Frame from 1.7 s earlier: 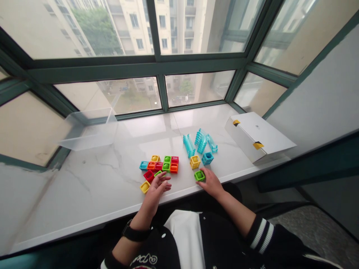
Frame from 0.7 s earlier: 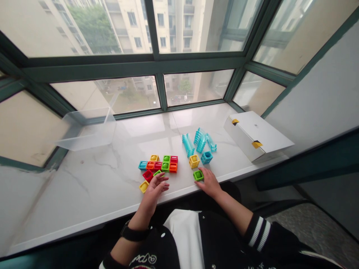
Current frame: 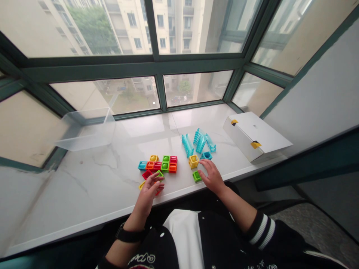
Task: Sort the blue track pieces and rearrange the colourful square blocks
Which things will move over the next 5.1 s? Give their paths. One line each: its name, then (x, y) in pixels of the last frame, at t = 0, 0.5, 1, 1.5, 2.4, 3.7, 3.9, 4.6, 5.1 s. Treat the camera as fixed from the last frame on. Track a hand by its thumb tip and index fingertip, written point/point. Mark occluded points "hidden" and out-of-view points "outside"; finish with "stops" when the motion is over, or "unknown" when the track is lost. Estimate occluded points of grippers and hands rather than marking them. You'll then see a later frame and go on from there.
green square block: (159, 174) (159, 176) (158, 177) (158, 177) (158, 177) (170, 177) (166, 178) (168, 180) (177, 172)
left hand: (160, 181)/(159, 174) (157, 181)/(155, 174) (154, 181)/(153, 175) (144, 180)/(143, 174) (157, 191)/(157, 184) (165, 181)/(163, 173) (166, 180)/(164, 175) (164, 180)/(166, 174) (172, 174)/(174, 166)
right hand: (200, 170)/(198, 162) (193, 171)/(191, 162) (193, 171)/(191, 161) (196, 170)/(192, 163) (164, 187)/(160, 179) (178, 185)/(174, 179) (176, 189)/(170, 180) (175, 186)/(170, 175) (181, 176)/(180, 163)

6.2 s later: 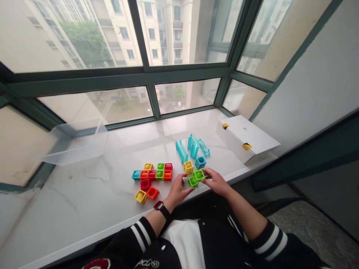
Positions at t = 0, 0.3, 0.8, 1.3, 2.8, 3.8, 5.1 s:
yellow square block: (141, 197) (141, 197) (141, 197) (141, 197) (141, 197) (141, 197) (149, 197)
left hand: (194, 189)/(189, 177) (193, 188)/(191, 179) (192, 188)/(190, 178) (192, 187)/(190, 178) (193, 187)/(191, 178) (183, 201)/(179, 178) (150, 199)/(151, 188)
right hand: (202, 180)/(200, 171) (200, 181)/(197, 172) (199, 183)/(195, 174) (198, 184)/(195, 175) (197, 185)/(195, 175) (204, 184)/(198, 173) (164, 202)/(159, 194)

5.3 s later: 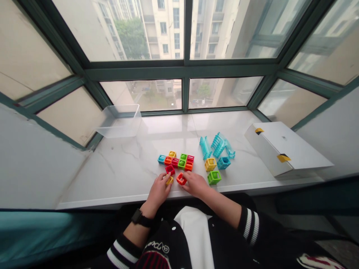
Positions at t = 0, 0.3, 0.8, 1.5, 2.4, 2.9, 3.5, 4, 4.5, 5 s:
orange square block: (182, 179) (187, 173) (186, 174) (189, 174) (245, 164) (230, 175) (228, 177) stops
left hand: (170, 182)/(172, 173) (170, 183)/(171, 172) (182, 181)/(183, 171) (182, 175)/(183, 171) (174, 176)/(174, 167) (173, 180)/(173, 171) (173, 180)/(174, 173) (171, 180)/(175, 176) (170, 181)/(170, 170) (169, 182)/(170, 172)
right hand: (182, 185)/(182, 179) (189, 177)/(190, 174) (188, 182)/(191, 173) (187, 185)/(190, 166) (236, 170)/(246, 159) (224, 180)/(228, 171) (223, 181)/(226, 172) (223, 181)/(226, 172) (227, 181)/(235, 168) (234, 177)/(240, 165)

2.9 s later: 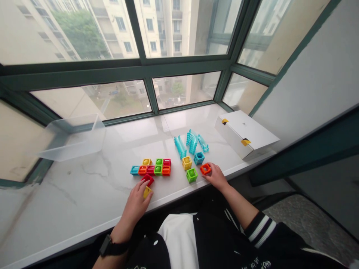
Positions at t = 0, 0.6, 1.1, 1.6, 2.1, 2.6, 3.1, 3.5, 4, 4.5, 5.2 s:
yellow square block: (148, 192) (148, 193) (150, 192) (147, 191) (146, 193) (142, 191) (159, 186) (165, 187) (168, 184) (183, 174) (196, 159)
left hand: (151, 191)/(150, 181) (151, 191)/(151, 183) (149, 192)/(153, 186) (148, 193)/(146, 181) (147, 194)/(148, 183) (144, 195)/(142, 182) (157, 194)/(154, 179) (164, 194)/(160, 179) (171, 192)/(166, 179) (180, 188)/(175, 173) (187, 168)/(184, 156)
right hand: (203, 175)/(205, 165) (202, 177)/(204, 167) (202, 177)/(204, 167) (206, 176)/(210, 162) (209, 170)/(213, 158) (206, 169)/(208, 158) (172, 190)/(165, 179) (170, 191)/(164, 185) (173, 188)/(169, 176) (187, 180)/(184, 167) (200, 164)/(197, 154)

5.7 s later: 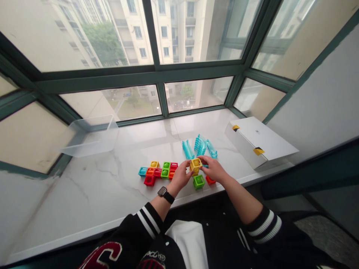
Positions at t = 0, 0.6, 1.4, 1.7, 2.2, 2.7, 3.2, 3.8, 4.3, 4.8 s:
red square block: (149, 180) (149, 180) (149, 180) (149, 180) (149, 180) (149, 180) (149, 180) (148, 185) (148, 200) (146, 198)
cluster of joined multicoloured blocks: (159, 171) (159, 171) (159, 171) (159, 171) (159, 171) (159, 171) (159, 171) (159, 171) (158, 178) (159, 182)
left hand: (193, 172)/(193, 161) (193, 172)/(193, 163) (193, 172)/(192, 164) (193, 171)/(192, 163) (194, 172)/(191, 165) (177, 170)/(176, 161) (141, 186)/(139, 179) (151, 188)/(150, 178) (151, 199)/(151, 186) (148, 198)/(148, 188)
right hand: (200, 167)/(196, 158) (199, 167)/(195, 158) (199, 168)/(194, 158) (199, 167)/(194, 158) (199, 167)/(194, 158) (199, 167)/(194, 157) (199, 167)/(194, 156) (196, 172)/(191, 165) (171, 193)/(167, 177) (174, 199)/(169, 183)

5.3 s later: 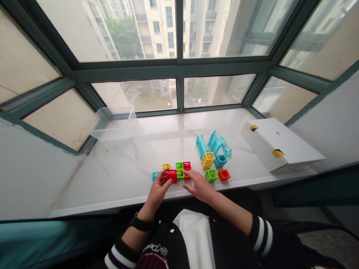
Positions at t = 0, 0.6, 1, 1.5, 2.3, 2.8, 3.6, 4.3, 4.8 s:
red square block: (171, 176) (181, 176) (181, 175) (190, 174) (238, 161) (233, 161) stops
left hand: (171, 178)/(169, 169) (180, 181)/(177, 170) (182, 181)/(176, 173) (187, 179)/(185, 172) (173, 172)/(171, 168) (175, 172)/(173, 169) (175, 173)/(174, 170) (172, 174)/(171, 171) (172, 175)/(171, 172)
right hand: (184, 185)/(181, 172) (182, 184)/(182, 171) (185, 181)/(182, 170) (189, 179)/(187, 168) (237, 164)/(238, 156) (233, 165)/(232, 157) (237, 169)/(238, 161) (227, 172)/(225, 170) (229, 168)/(225, 168)

